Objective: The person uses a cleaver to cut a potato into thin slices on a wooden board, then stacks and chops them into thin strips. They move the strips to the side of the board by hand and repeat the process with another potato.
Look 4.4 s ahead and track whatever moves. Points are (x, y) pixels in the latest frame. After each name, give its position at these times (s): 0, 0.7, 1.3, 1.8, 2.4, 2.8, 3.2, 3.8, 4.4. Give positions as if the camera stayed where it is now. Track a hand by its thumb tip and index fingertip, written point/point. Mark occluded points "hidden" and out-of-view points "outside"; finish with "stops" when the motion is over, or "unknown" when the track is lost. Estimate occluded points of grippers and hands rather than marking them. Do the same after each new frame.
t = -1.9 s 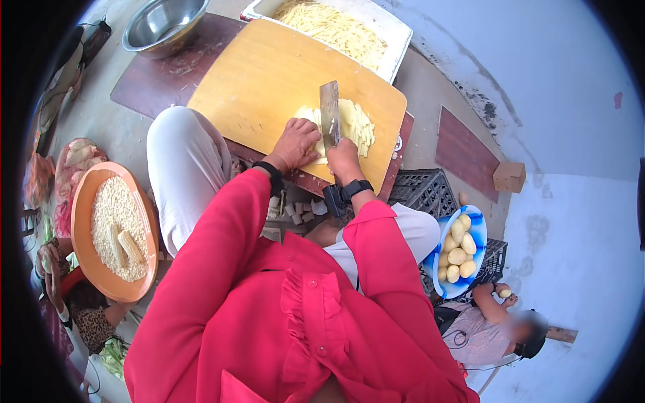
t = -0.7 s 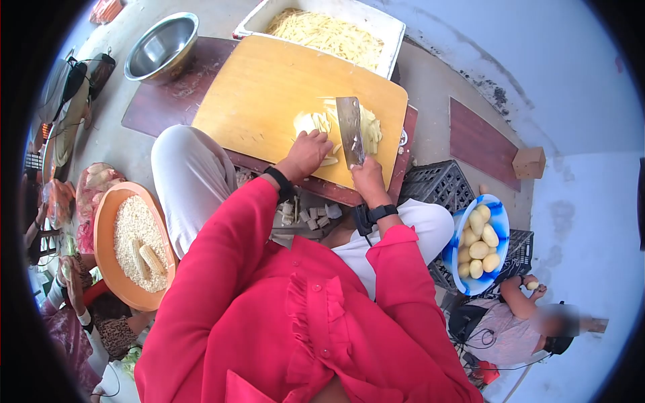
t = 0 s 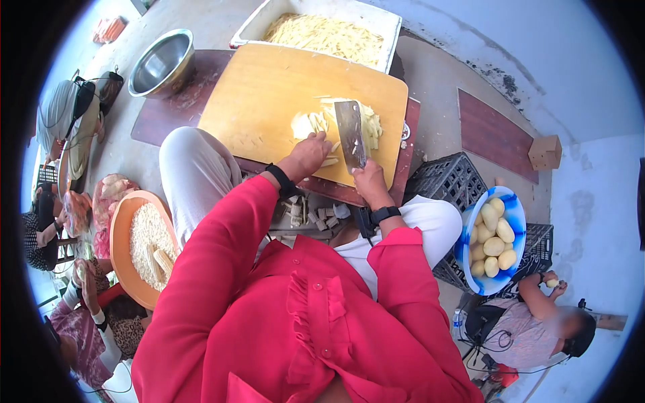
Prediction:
steel cleaver: (351, 136) (357, 137) (359, 137) (356, 137) (356, 136) (354, 135) (339, 141) (346, 148) (340, 163)
left hand: (322, 154)/(323, 151) (309, 153)/(310, 147) (312, 161)/(310, 154) (298, 129)/(303, 124) (324, 149)/(316, 141) (329, 160)/(326, 158) (310, 156)/(310, 157) (326, 151)/(327, 152) (324, 149)/(327, 154)
right hand: (354, 168)/(357, 166) (354, 168)/(358, 167) (356, 168)/(359, 171) (356, 167)/(359, 170) (354, 166)/(357, 170) (354, 166)/(357, 167) (341, 174)/(343, 177) (354, 182)/(356, 183) (354, 195)/(358, 194)

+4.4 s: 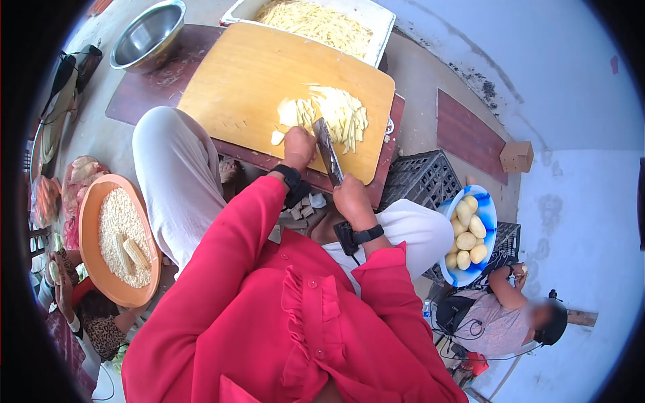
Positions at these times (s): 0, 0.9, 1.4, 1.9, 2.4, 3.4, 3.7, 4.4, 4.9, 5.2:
steel cleaver: (328, 152) (349, 134) (323, 134) (319, 131) (314, 127) (313, 119) (312, 116) (308, 100) (307, 92) (317, 94)
left hand: (310, 137)/(312, 142) (313, 134)/(310, 136) (280, 143)/(276, 134) (273, 120)/(267, 118) (291, 125)/(294, 120) (289, 121)/(296, 113) stops
right hand: (341, 186)/(344, 185) (353, 167)/(357, 167) (331, 167)/(333, 168) (329, 162)/(330, 162) (327, 159)/(326, 161) (327, 151)/(328, 155) (323, 148)/(324, 153) (319, 131)/(321, 134) (311, 124)/(313, 127) (324, 126)/(327, 128)

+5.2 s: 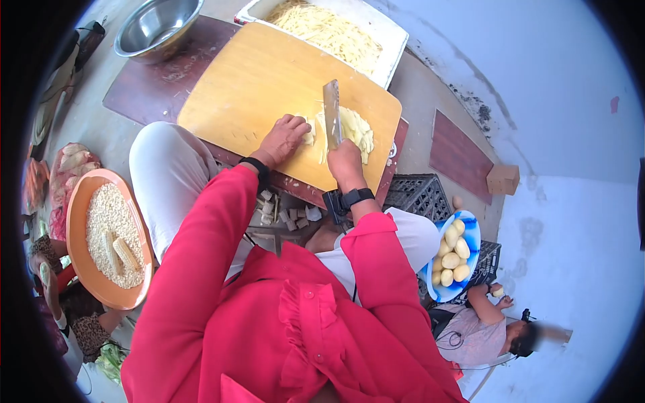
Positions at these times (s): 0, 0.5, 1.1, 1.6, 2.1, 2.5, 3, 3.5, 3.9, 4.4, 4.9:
steel cleaver: (333, 116) (317, 112) (320, 116) (309, 109) (311, 116) (314, 121) (321, 112) (308, 118) (314, 121) (310, 111) (307, 122)
right hand: (337, 150)/(338, 151) (325, 146)/(325, 150) (329, 151)/(332, 150) (314, 143)/(316, 148) (317, 153)/(316, 158) (321, 157)/(324, 159) (322, 146)/(321, 150) (316, 152)/(315, 158) (325, 156)/(323, 160) (315, 147)/(314, 152) (318, 159)/(317, 165)

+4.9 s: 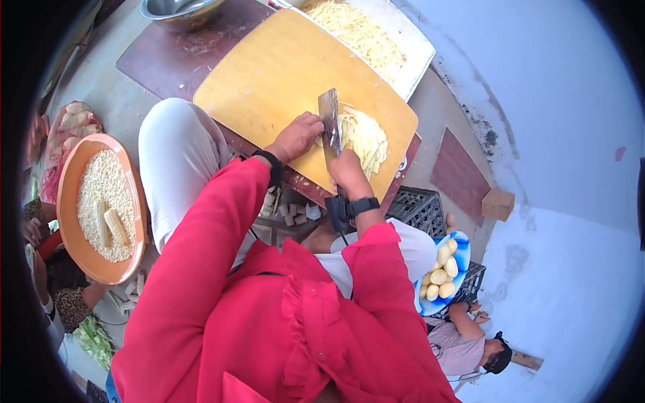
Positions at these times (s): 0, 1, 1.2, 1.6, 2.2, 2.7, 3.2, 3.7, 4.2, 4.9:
steel cleaver: (330, 124) (327, 123) (332, 119) (323, 122) (326, 120) (359, 139) (319, 131) (313, 126) (371, 140) (404, 151)
left hand: (316, 134)/(319, 132) (314, 134)/(319, 132) (312, 138)/(315, 134) (310, 136)/(314, 135) (308, 136)/(312, 132) (302, 129)/(307, 124) (305, 138)/(307, 137) (304, 139)/(305, 136) (323, 132)/(319, 116) (337, 116)/(333, 108)
right hand: (335, 163)/(332, 168) (327, 158)/(325, 163) (328, 155)/(326, 158) (323, 158)/(320, 161) (330, 157)/(331, 158) (357, 175)/(355, 174) (324, 170)/(326, 170) (319, 166)/(319, 167) (370, 178)/(368, 177) (387, 180)/(391, 182)

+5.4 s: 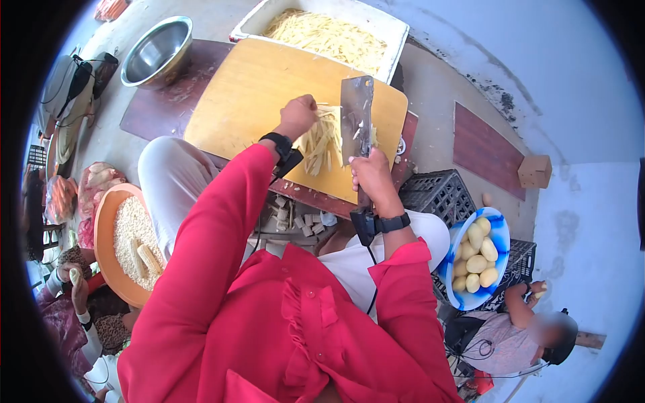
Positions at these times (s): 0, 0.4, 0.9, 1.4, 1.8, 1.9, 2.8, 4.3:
steel cleaver: (357, 120) (305, 143) (314, 141) (336, 126) (349, 120) (351, 118) (376, 119) (402, 122)
left hand: (314, 116)/(313, 110) (272, 119)/(275, 118) (264, 125)/(267, 123) (283, 128)/(284, 129) (300, 135)/(293, 118) (300, 135)/(293, 118) (309, 137)/(308, 129) (322, 113)/(322, 111)
right hand: (351, 158)/(356, 160) (316, 179)/(317, 179) (318, 175)/(323, 173) (333, 160)/(338, 160) (341, 158)/(349, 156) (343, 158)/(351, 155) (363, 156)/(368, 157) (384, 154)/(386, 157)

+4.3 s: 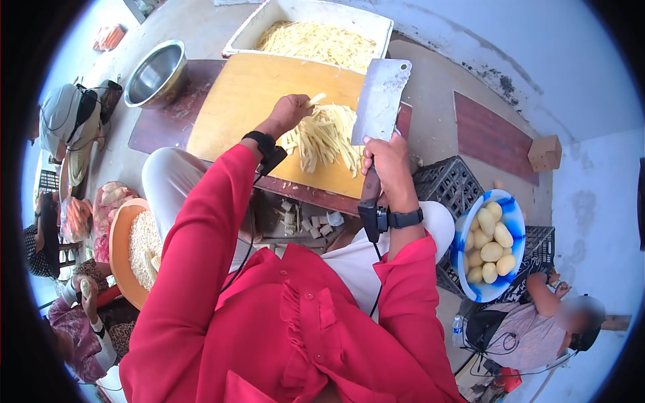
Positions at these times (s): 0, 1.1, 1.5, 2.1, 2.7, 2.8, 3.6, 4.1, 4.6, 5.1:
steel cleaver: (380, 104) (313, 124) (275, 149) (274, 134) (266, 143) (265, 144) (271, 126) (374, 77) (402, 70) (401, 77)
left hand: (310, 111)/(311, 110) (262, 122)/(259, 125) (253, 138)/(252, 144) (260, 142)/(262, 144) (260, 141)/(261, 145) (260, 142)/(262, 146) (260, 141)/(262, 144) (316, 130)/(319, 110) (330, 134)/(336, 125) (327, 112)/(331, 105)
right hand: (366, 138)/(370, 141) (317, 162)/(322, 160) (291, 176)/(291, 178) (288, 168)/(293, 167) (280, 173)/(286, 174) (279, 173)/(285, 173) (283, 156)/(289, 157) (362, 110)/(363, 111) (385, 98)/(388, 99) (385, 103)/(386, 103)

